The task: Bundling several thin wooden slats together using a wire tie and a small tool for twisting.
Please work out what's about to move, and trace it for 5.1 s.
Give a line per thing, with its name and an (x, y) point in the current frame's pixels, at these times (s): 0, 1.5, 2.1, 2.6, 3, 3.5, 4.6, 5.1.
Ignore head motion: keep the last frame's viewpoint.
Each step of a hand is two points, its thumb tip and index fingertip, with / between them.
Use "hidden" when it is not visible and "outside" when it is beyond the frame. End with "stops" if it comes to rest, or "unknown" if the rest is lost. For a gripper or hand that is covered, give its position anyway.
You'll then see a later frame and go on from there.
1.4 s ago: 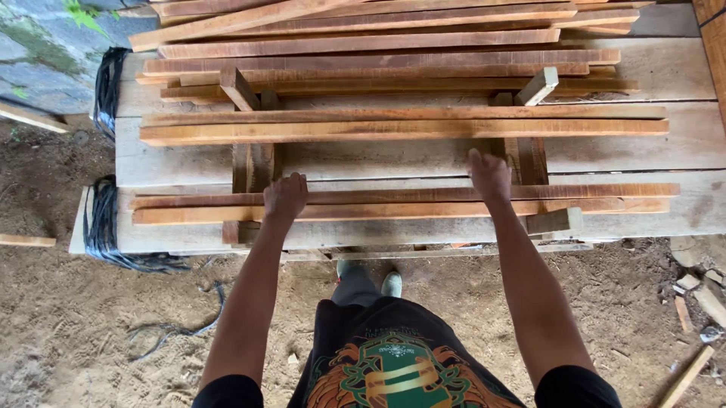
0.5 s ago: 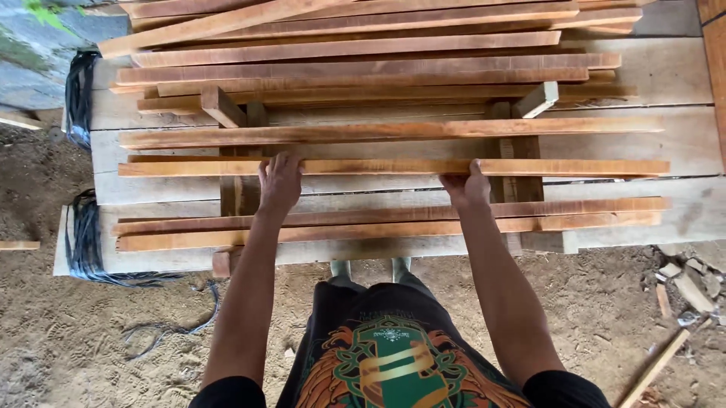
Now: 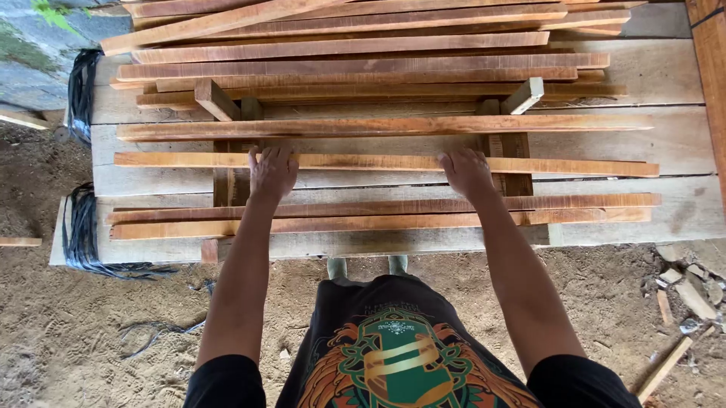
reddish-brown wooden slat: (386, 162) (381, 176) (390, 184) (392, 192) (389, 196) (393, 195) (387, 188) (387, 188)
light orange wooden slat: (386, 125) (386, 125) (386, 125) (386, 125) (386, 125) (386, 125) (391, 123) (389, 141)
left hand: (291, 160)/(288, 152) (295, 192)/(285, 165) (302, 184)/(283, 177) (290, 184)/(282, 190) (296, 192)/(291, 195) (278, 191)/(275, 197) (309, 127)/(304, 121) (310, 154)/(303, 137)
right hand: (439, 155)/(449, 166) (437, 188)/(448, 162) (439, 182)/(454, 181) (454, 180)/(462, 185) (443, 183)/(450, 191) (445, 184)/(452, 190) (492, 113)/(471, 121) (455, 123)/(472, 110)

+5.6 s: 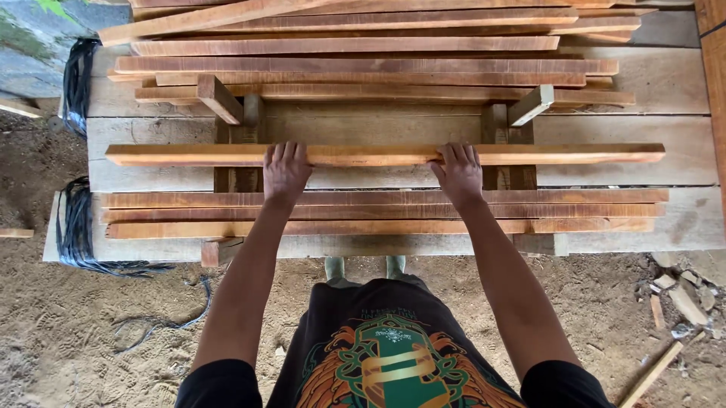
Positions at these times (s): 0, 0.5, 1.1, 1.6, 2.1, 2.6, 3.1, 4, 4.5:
reddish-brown wooden slat: (386, 197) (386, 197) (386, 197) (387, 194) (397, 189) (398, 172) stops
light orange wooden slat: (386, 154) (388, 161) (389, 177) (394, 179) (405, 176) (401, 161) (414, 151) stops
left hand: (307, 166)/(301, 150) (300, 156)/(292, 163) (300, 175)/(294, 175) (341, 185)/(337, 178) (339, 182)/(330, 176) (341, 195)/(335, 166) (219, 212)/(226, 183) (127, 206)/(136, 188) (62, 225)/(81, 201)
right hand: (430, 166)/(440, 152) (442, 153)/(451, 159) (439, 174)/(446, 176) (346, 181)/(361, 181) (345, 174)/(357, 179) (343, 177)/(355, 175) (284, 199)/(298, 172) (220, 205)/(235, 171) (210, 212)/(241, 177)

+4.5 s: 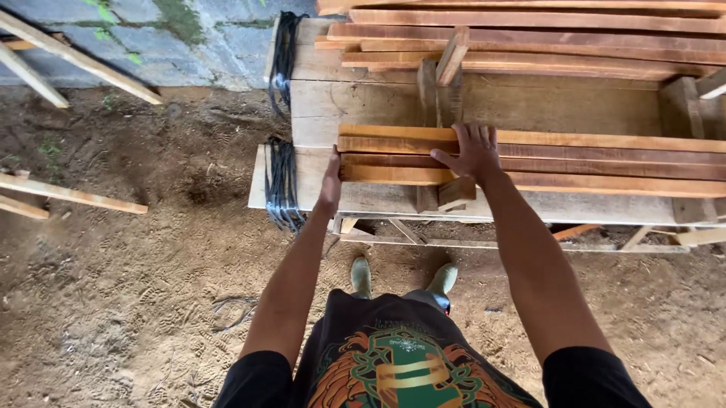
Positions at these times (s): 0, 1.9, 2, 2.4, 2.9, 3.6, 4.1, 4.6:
left hand: (338, 145)/(335, 132) (329, 155)/(337, 144) (329, 162)/(338, 148) (339, 153)/(349, 167) (344, 158)/(345, 157) (335, 143)/(328, 131) (342, 136)/(334, 121) (348, 135)/(345, 123)
right hand: (433, 154)/(453, 126) (383, 161)/(382, 143) (384, 161)/(384, 146) (382, 157)/(386, 150) (381, 162)/(390, 153) (386, 157)/(383, 139) (389, 144)/(395, 123) (399, 141)/(403, 127)

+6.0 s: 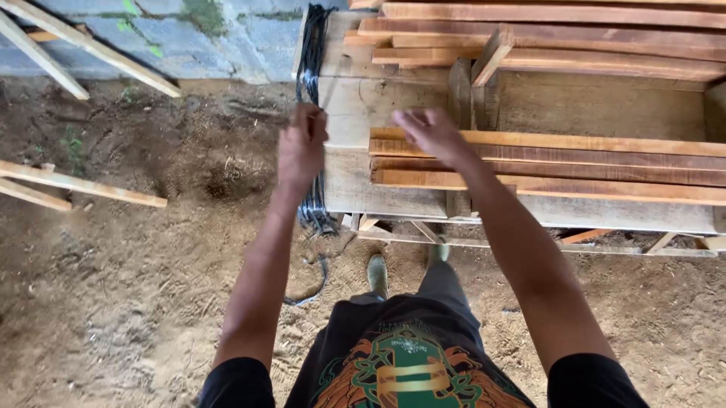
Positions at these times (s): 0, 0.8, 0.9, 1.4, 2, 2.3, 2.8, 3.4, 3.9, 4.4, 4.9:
black plastic tie strip: (321, 113) (353, 111) (345, 116) (429, 118) (430, 153) (446, 146) (446, 141) (446, 143) (449, 144) (441, 149) (442, 151)
left hand: (322, 115)/(321, 112) (300, 200)/(303, 201) (302, 207)/(297, 203) (410, 200)/(418, 205) (431, 150)/(447, 151) (443, 121)/(457, 107) (455, 97)/(457, 104) (450, 112)/(450, 125) (440, 114)/(451, 127) (440, 125)/(443, 133) (437, 133)/(439, 144)
right hand: (401, 117)/(403, 133) (409, 33)/(391, 47) (387, 55)/(372, 64) (441, 80)/(441, 96) (432, 105)/(430, 113) (446, 91)/(453, 104) (460, 90)/(461, 93) (463, 92)/(465, 100) (461, 112)/(451, 108) (459, 101)/(458, 103) (437, 97)/(434, 108)

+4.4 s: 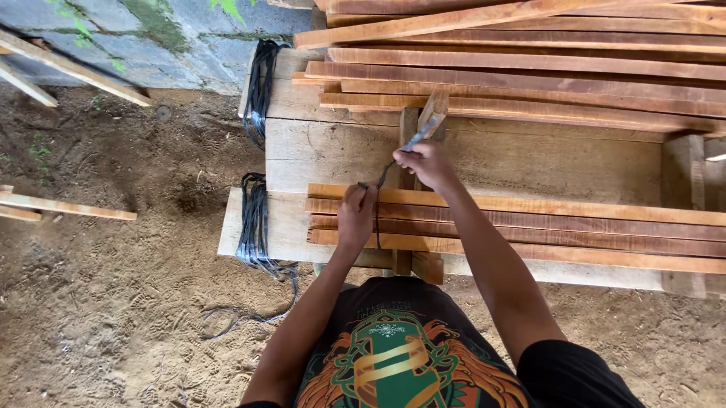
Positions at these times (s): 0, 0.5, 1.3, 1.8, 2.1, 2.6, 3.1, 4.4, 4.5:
left hand: (373, 186)/(378, 191) (368, 196)/(373, 205) (372, 141)/(378, 145) (365, 202)/(375, 220) (355, 194)/(366, 213) (368, 200)/(373, 226) (369, 201)/(375, 224) (367, 185)/(371, 187) (368, 180)/(372, 183)
right hand: (398, 156)/(399, 155) (376, 150)/(377, 157) (385, 162)/(383, 166) (375, 139)/(382, 147) (365, 138)/(373, 150) (355, 157)/(364, 158) (360, 157)/(368, 161) (363, 146)/(367, 157) (360, 148)/(368, 157)

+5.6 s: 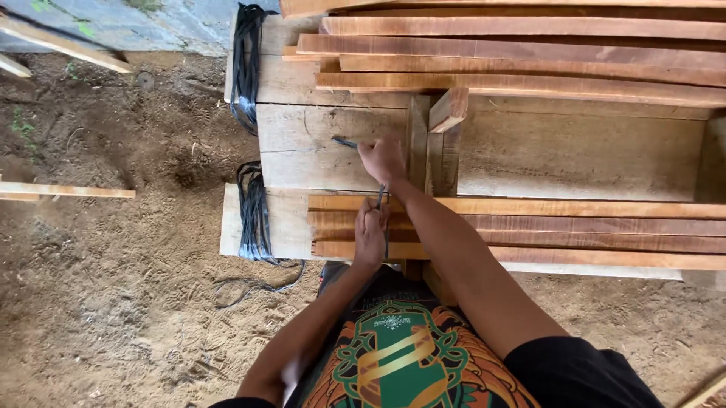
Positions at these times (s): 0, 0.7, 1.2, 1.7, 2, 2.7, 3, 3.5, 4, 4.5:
left hand: (372, 205)/(379, 220) (373, 200)/(379, 212) (367, 199)/(380, 207) (379, 162)/(383, 175) (369, 155)/(367, 161) (365, 178)/(371, 173) (375, 187)/(373, 182) (386, 178)/(392, 180) (389, 179)/(386, 174) (390, 187)/(390, 181)
right hand: (358, 148)/(368, 159) (361, 142)/(367, 151) (364, 138)/(367, 148) (417, 145)/(416, 163) (401, 198)/(397, 196) (397, 206)/(390, 190) (396, 204)/(390, 190) (394, 201)/(392, 196) (407, 188)/(402, 185) (371, 144)/(366, 156)

